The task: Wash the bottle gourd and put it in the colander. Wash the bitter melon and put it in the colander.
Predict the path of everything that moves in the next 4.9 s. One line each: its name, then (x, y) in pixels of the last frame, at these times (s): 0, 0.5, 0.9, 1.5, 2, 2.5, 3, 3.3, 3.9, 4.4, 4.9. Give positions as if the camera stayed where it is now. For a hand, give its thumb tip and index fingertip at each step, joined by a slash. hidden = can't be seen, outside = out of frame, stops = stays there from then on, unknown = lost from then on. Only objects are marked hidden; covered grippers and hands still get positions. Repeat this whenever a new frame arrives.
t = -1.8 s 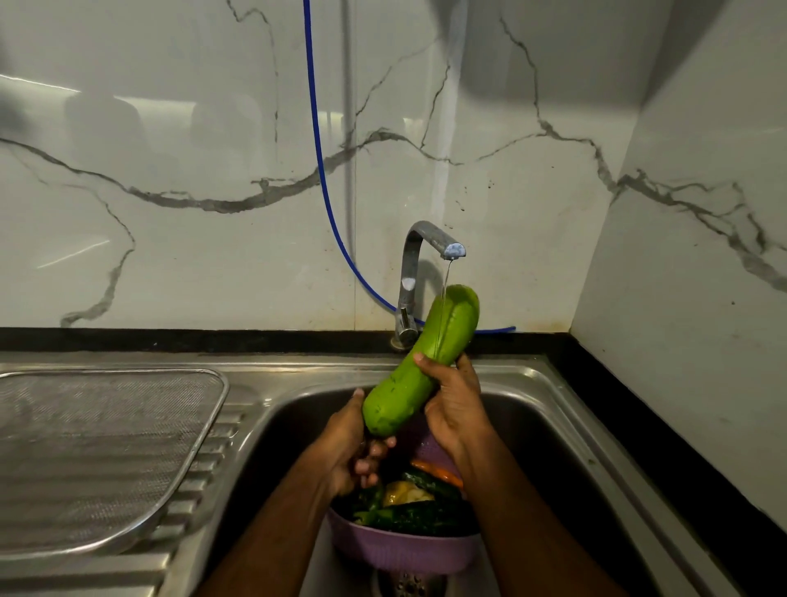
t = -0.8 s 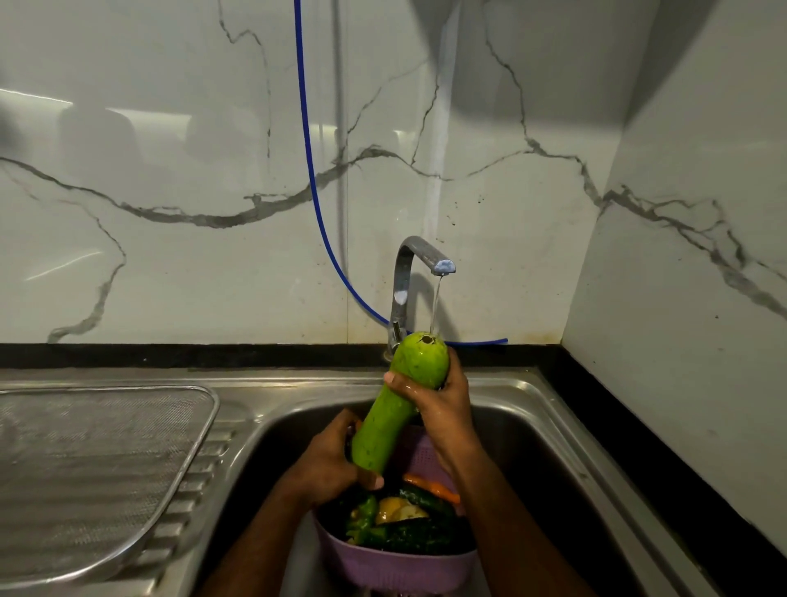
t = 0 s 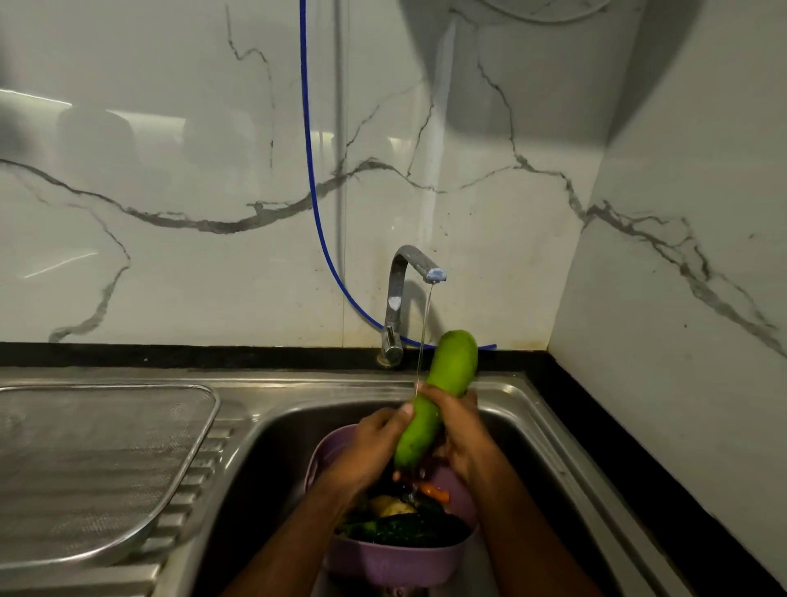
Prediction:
long light green bottle gourd: (439, 396) (377, 416) (336, 376) (66, 385) (68, 429) (76, 433) stops
bumpy dark green bitter melon: (409, 529) (409, 529) (409, 529) (409, 529) (409, 529) (409, 529) (409, 529) (404, 532) (405, 472) (392, 422) (390, 409)
left hand: (411, 407)/(418, 422) (337, 385)/(310, 438) (223, 366)/(194, 405) outside outside (118, 400)/(63, 424) (359, 451)/(347, 464) (371, 466)/(356, 486) (382, 436)/(393, 443) (355, 418)/(366, 422) (392, 432)/(377, 418)
right hand: (413, 383)/(437, 386) (348, 415)/(382, 403) (299, 391)/(335, 337) (28, 424)/(56, 357) (46, 469)/(64, 393) (131, 415)/(141, 383) (399, 427)/(378, 415) (390, 521)/(369, 518) (389, 466)/(378, 445) (431, 395)/(427, 394) (403, 386)/(404, 376)

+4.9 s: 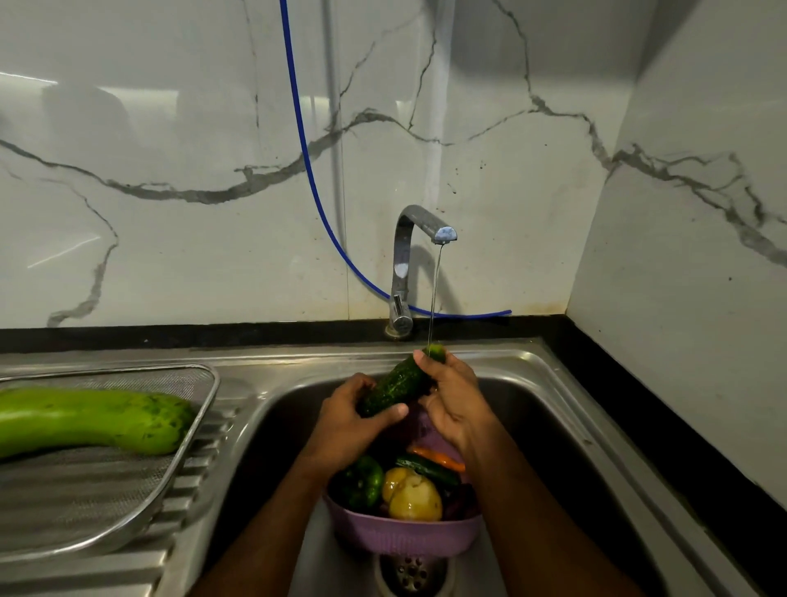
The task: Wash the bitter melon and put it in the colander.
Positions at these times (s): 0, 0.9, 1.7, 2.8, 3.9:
bumpy dark green bitter melon: (401, 383) (409, 397) (409, 388) (412, 382) (428, 367)
left hand: (404, 406)/(388, 393) (401, 393)/(423, 416) (410, 409)/(404, 385) (403, 382)/(420, 386) (408, 384)/(429, 402)
right hand: (413, 358)/(415, 348) (424, 345)/(407, 360) (440, 349)/(407, 364) (416, 354)/(402, 366) (430, 344)/(421, 357)

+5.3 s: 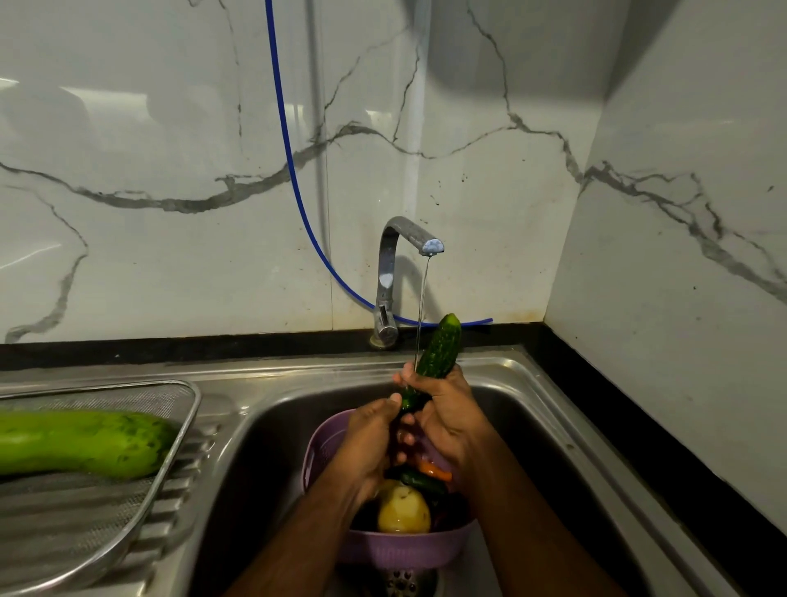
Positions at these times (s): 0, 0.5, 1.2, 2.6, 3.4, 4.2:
bumpy dark green bitter melon: (433, 364) (415, 385) (404, 397) (400, 402) (414, 400) (430, 367)
left hand: (399, 397)/(416, 409) (395, 401)/(405, 418) (390, 392)/(414, 405) (396, 393)/(409, 402) (405, 408)/(418, 429) (397, 402)/(411, 415)
right hand: (399, 381)/(414, 359) (419, 350)/(404, 367) (398, 357)/(390, 366) (419, 345)/(395, 365) (414, 359)/(413, 357) (400, 390)/(421, 346)

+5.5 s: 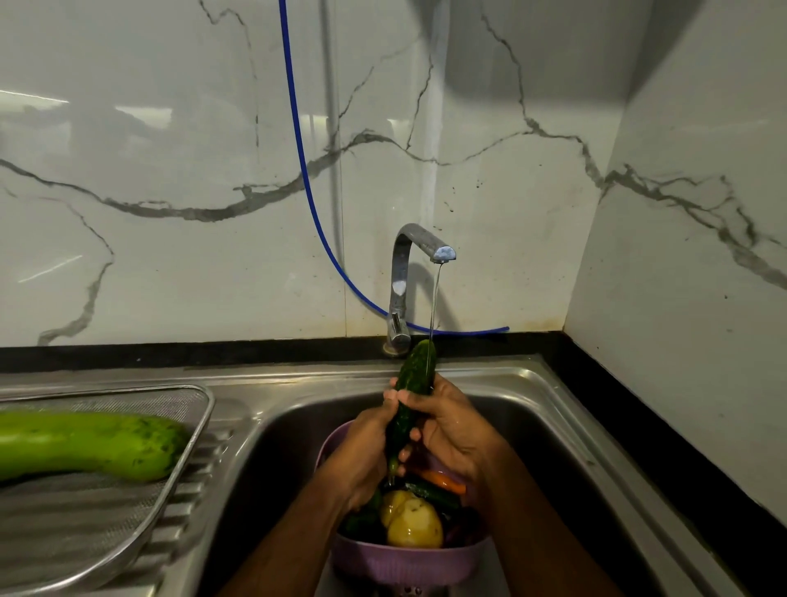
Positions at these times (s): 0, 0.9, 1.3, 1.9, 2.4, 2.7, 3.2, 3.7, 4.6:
bumpy dark green bitter melon: (411, 395) (413, 401) (407, 406) (410, 400) (399, 419) (409, 415) (435, 389) (438, 386) (443, 382)
left hand: (395, 391)/(426, 414) (416, 418)/(412, 425) (393, 389)/(431, 429) (413, 419)/(407, 397) (399, 399)/(421, 431) (402, 398)/(428, 432) (414, 412)/(423, 417) (416, 421)/(409, 396) (415, 408)/(420, 397)
right hand: (400, 395)/(397, 380) (412, 381)/(406, 372) (429, 359)/(409, 362) (425, 367)/(414, 363) (422, 370)/(406, 377) (441, 359)/(411, 372) (457, 350)/(462, 344) (403, 394)/(442, 371) (429, 381)/(441, 368)

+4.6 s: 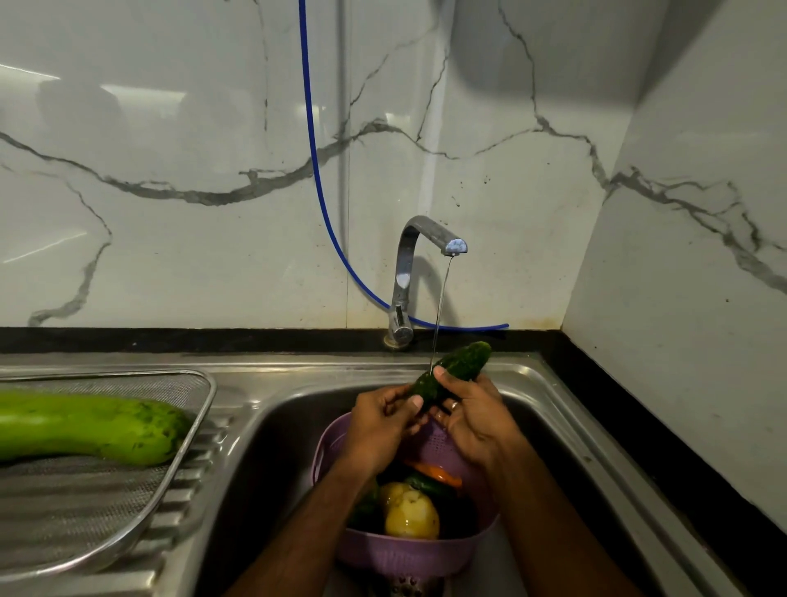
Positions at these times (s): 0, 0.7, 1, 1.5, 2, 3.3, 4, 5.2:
bumpy dark green bitter melon: (445, 375) (442, 376) (452, 379) (439, 383) (415, 404) (429, 389) (449, 378) (413, 412)
left hand: (417, 401)/(422, 390) (412, 397)/(408, 384) (413, 402)/(415, 387) (415, 406)/(406, 406) (413, 409)/(428, 431) (419, 425)/(419, 397) (407, 407)/(416, 392) (404, 414)/(414, 430)
right hand: (431, 374)/(442, 362) (438, 369)/(449, 358) (423, 392)/(470, 356) (439, 360)/(449, 355) (439, 359)/(421, 364) (398, 400)/(427, 384) (462, 372)/(461, 363) (441, 363)/(419, 380)

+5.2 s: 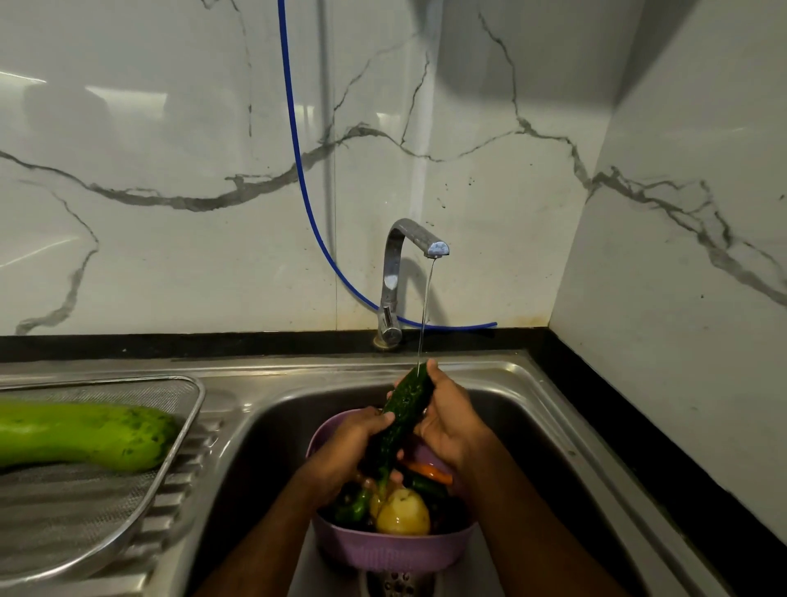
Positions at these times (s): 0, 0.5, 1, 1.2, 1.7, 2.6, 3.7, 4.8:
bumpy dark green bitter melon: (402, 412) (391, 418) (396, 418) (397, 416) (399, 417) (425, 388) (398, 389) (400, 420)
left hand: (392, 414)/(403, 429) (388, 409)/(399, 439) (407, 425)/(409, 427) (410, 425)/(410, 429) (385, 408)/(416, 432) (407, 402)/(413, 395) (393, 412)/(389, 426) (391, 456)/(375, 425)
right hand: (429, 363)/(408, 380) (413, 364)/(397, 380) (417, 363)/(403, 372) (411, 367)/(398, 365) (422, 367)/(402, 373) (425, 362)/(438, 360) (419, 358)/(411, 367) (420, 370)/(410, 379)

